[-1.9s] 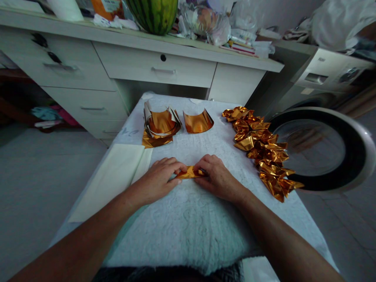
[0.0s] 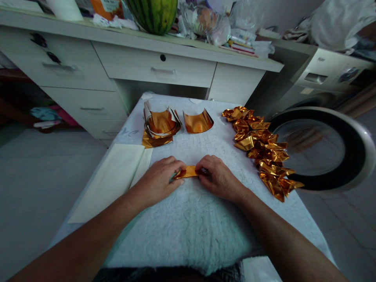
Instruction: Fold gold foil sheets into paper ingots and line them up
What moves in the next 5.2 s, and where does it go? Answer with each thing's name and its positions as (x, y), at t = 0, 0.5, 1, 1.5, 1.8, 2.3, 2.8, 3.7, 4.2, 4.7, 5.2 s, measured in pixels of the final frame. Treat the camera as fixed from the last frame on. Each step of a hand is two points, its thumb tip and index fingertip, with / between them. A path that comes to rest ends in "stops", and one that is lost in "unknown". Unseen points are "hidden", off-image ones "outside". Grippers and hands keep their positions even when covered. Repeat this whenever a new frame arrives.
left hand: (183, 179)/(186, 174) (179, 175)/(184, 171) (183, 174)/(185, 174) (180, 168)/(182, 170) (180, 167)/(182, 170) (181, 166)/(183, 169) (182, 168)/(185, 170) (179, 164)/(183, 165) (179, 159)/(184, 161) (182, 164)/(183, 164) (185, 168)/(182, 167)
right hand: (203, 177)/(196, 174) (200, 172)/(199, 173) (203, 172)/(198, 173) (200, 169)/(197, 171) (200, 171)/(197, 173) (200, 170)/(197, 171) (203, 168)/(198, 167) (197, 177)/(194, 166) (204, 169)/(202, 167) (208, 169)/(204, 167) (206, 169)/(205, 165)

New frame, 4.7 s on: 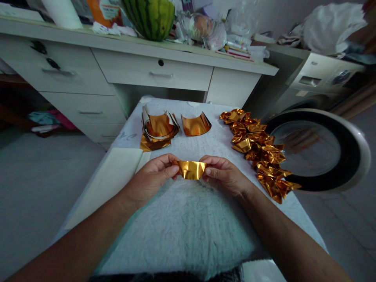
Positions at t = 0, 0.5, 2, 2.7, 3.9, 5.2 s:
left hand: (179, 167)/(180, 167) (183, 171)/(179, 170) (179, 176)/(186, 179) (185, 177)/(189, 171) (186, 179)/(190, 169) (185, 180)/(190, 181)
right hand: (205, 171)/(201, 170) (203, 172)/(203, 168) (202, 165)/(203, 163) (202, 166)/(203, 165) (278, 136)/(276, 132) (210, 129)/(210, 132)

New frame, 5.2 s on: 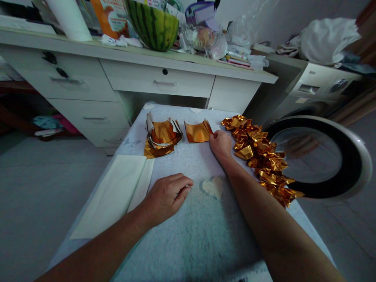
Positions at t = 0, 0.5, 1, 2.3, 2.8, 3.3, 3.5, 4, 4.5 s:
gold foil sheet with white backing: (199, 132) (200, 134) (200, 154) (206, 175) (197, 186) (192, 186) (191, 188) (194, 181) (194, 178)
left hand: (188, 187)/(193, 189) (189, 188)/(194, 189) (188, 182)/(191, 184) (172, 161)/(177, 160) (180, 172)/(179, 164) (182, 172)/(178, 159) (179, 175)/(182, 163) (188, 181)/(188, 161) (189, 177)/(188, 174)
right hand: (212, 135)/(212, 138) (215, 139)/(213, 141) (220, 149)/(218, 155) (224, 169)/(225, 167) (215, 194)/(203, 186) (217, 200)/(205, 191) (217, 195)/(206, 192) (204, 171)/(207, 172) (202, 167)/(208, 167)

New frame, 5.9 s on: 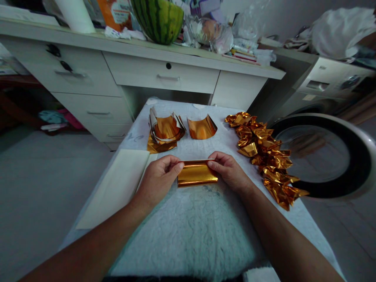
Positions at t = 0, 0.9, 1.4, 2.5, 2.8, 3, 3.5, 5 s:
gold foil sheet with white backing: (197, 173) (198, 174) (196, 177) (195, 179) stops
left hand: (185, 164)/(183, 169) (183, 165)/(182, 171) (181, 171)/(180, 177) (179, 173)/(177, 175) (178, 173)/(177, 167) (179, 172)/(179, 168) (181, 173)/(189, 177) (186, 188)/(190, 182)
right hand: (207, 163)/(210, 165) (205, 163)/(209, 166) (203, 167)/(205, 168) (203, 170)/(204, 162) (204, 170)/(204, 162) (203, 169)/(204, 162) (204, 169)/(206, 161) (196, 175)/(198, 173)

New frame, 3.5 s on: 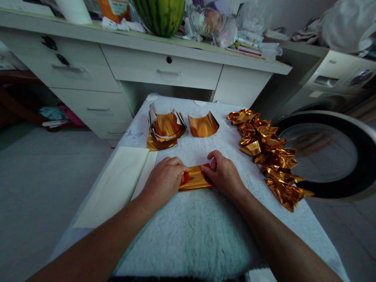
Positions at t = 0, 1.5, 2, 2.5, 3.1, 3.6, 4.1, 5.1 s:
left hand: (181, 171)/(190, 175) (187, 186)/(191, 180) (183, 189)/(192, 179) (182, 191)/(192, 177) (181, 192)/(191, 177) (181, 191)/(192, 175) (186, 189)/(192, 177) (185, 191)/(191, 175)
right hand: (205, 168)/(207, 160) (197, 174)/(199, 172) (188, 181)/(199, 173) (184, 188)/(199, 174) (202, 188)/(198, 170) (212, 186)/(197, 167) (194, 188)/(198, 165) (217, 187)/(199, 161)

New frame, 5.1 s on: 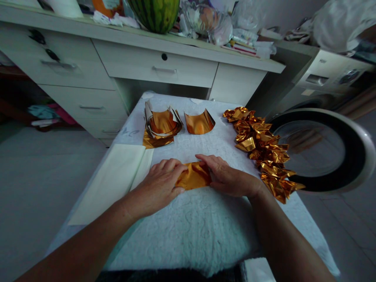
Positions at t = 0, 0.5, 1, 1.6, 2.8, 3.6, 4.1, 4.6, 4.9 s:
gold foil sheet with white backing: (193, 175) (193, 177) (191, 174) (191, 167) (191, 161) (189, 164) stops
left hand: (182, 187)/(188, 172) (186, 194)/(189, 172) (183, 188)/(187, 184) (183, 171)/(182, 172) (177, 163)/(179, 163) (179, 175)/(180, 180) (177, 169)/(177, 175) stops
right hand: (213, 182)/(195, 157) (202, 190)/(200, 174) (202, 185)/(201, 176) (205, 171)/(202, 173) (206, 161)/(205, 160) (205, 172)/(202, 175) (203, 168)/(202, 173) stops

